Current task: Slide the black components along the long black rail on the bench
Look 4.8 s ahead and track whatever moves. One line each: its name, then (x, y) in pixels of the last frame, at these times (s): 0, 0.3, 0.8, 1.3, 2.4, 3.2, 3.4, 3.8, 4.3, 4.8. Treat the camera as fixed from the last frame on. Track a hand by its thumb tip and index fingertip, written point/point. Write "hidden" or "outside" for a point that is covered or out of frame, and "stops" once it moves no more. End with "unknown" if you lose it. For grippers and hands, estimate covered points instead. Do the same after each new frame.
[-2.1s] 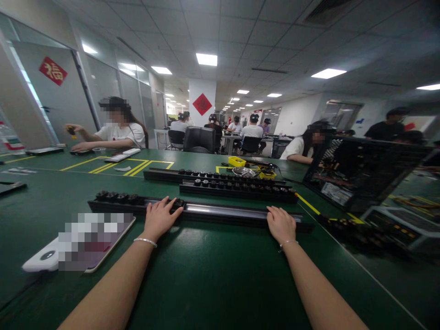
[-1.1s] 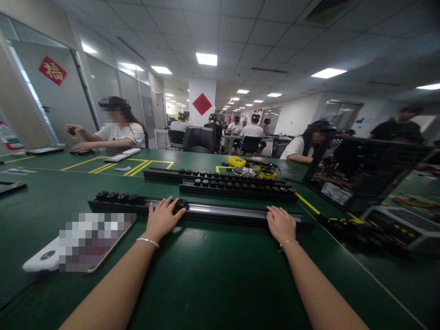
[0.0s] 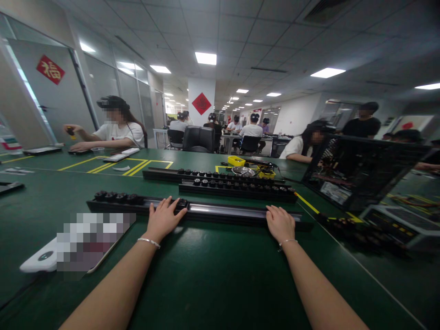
right hand: (269, 211)/(267, 207) (269, 211)/(267, 207) (269, 211)/(267, 207) (269, 211)/(267, 207) (269, 211)/(267, 207) (269, 211)/(266, 207) (269, 211)/(266, 207) (269, 211)/(266, 207) (260, 212)/(257, 206) (213, 222)/(208, 211)

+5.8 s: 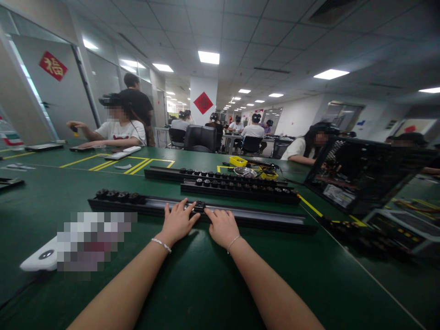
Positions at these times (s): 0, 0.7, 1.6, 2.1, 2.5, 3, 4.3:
small black slider component: (199, 206) (201, 207) (202, 207) (203, 207) (204, 207) (206, 208) (210, 208)

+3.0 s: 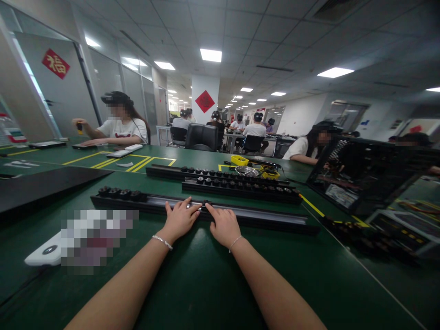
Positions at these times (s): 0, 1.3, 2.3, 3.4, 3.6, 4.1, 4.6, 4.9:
small black slider component: (207, 206) (212, 207) (217, 207) (218, 208) stops
right hand: (213, 223)/(206, 205) (214, 223)/(205, 209) (219, 224)/(211, 211) (219, 225)/(213, 211) (220, 224)/(214, 208) (221, 220)/(215, 206) (218, 215)/(216, 207) (219, 212)/(215, 207)

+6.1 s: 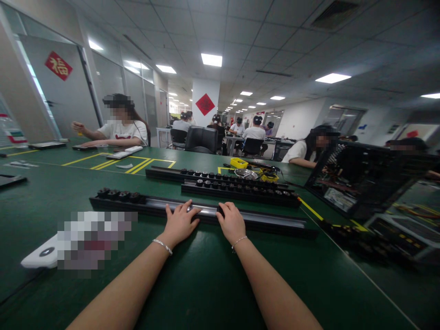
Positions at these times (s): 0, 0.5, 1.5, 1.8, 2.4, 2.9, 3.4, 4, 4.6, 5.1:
small black slider component: (221, 210) (222, 210) (227, 211) (227, 211) (229, 211) (230, 211) (232, 211) (234, 212) (236, 212) (239, 213)
right hand: (219, 212)/(219, 204) (219, 211)/(221, 204) (225, 212)/(227, 205) (224, 212)/(227, 207) (226, 212)/(228, 208) (227, 212)/(230, 209) (229, 212)/(231, 209) (232, 213)/(233, 209) (234, 213)/(236, 209) (236, 213)/(238, 209)

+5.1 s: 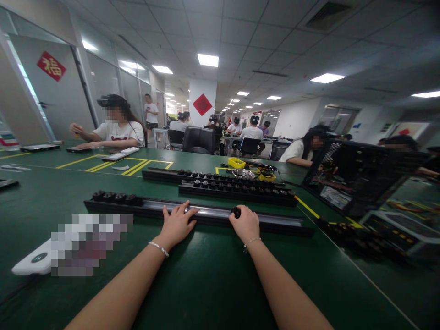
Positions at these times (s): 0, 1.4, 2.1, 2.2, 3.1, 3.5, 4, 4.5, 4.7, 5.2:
small black slider component: (236, 213) (243, 213) (245, 213) (245, 213) (249, 213) (250, 213) (252, 214) stops
right hand: (234, 213)/(235, 210) (240, 214)/(241, 211) (242, 214)/(244, 210) (243, 214)/(244, 210) (246, 214)/(247, 210) (248, 215)/(248, 209) (249, 215)/(250, 211) stops

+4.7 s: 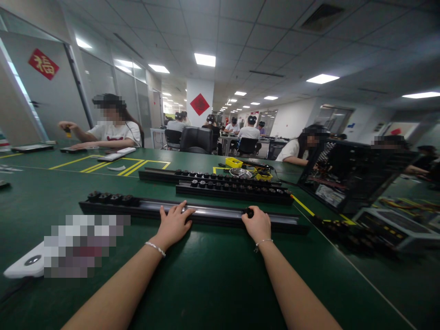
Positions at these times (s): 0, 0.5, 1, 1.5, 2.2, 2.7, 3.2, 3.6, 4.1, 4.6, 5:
small black slider component: (250, 213) (250, 213) (252, 213) (255, 213) (259, 213) (261, 213) (262, 214) (264, 214) (267, 214) stops
right hand: (247, 214)/(248, 209) (247, 214)/(249, 209) (250, 214)/(251, 210) (253, 215)/(255, 210) (257, 215)/(259, 210) (257, 215)/(260, 210) (259, 215)/(261, 210) (261, 215)/(263, 210) (263, 215)/(266, 210) stops

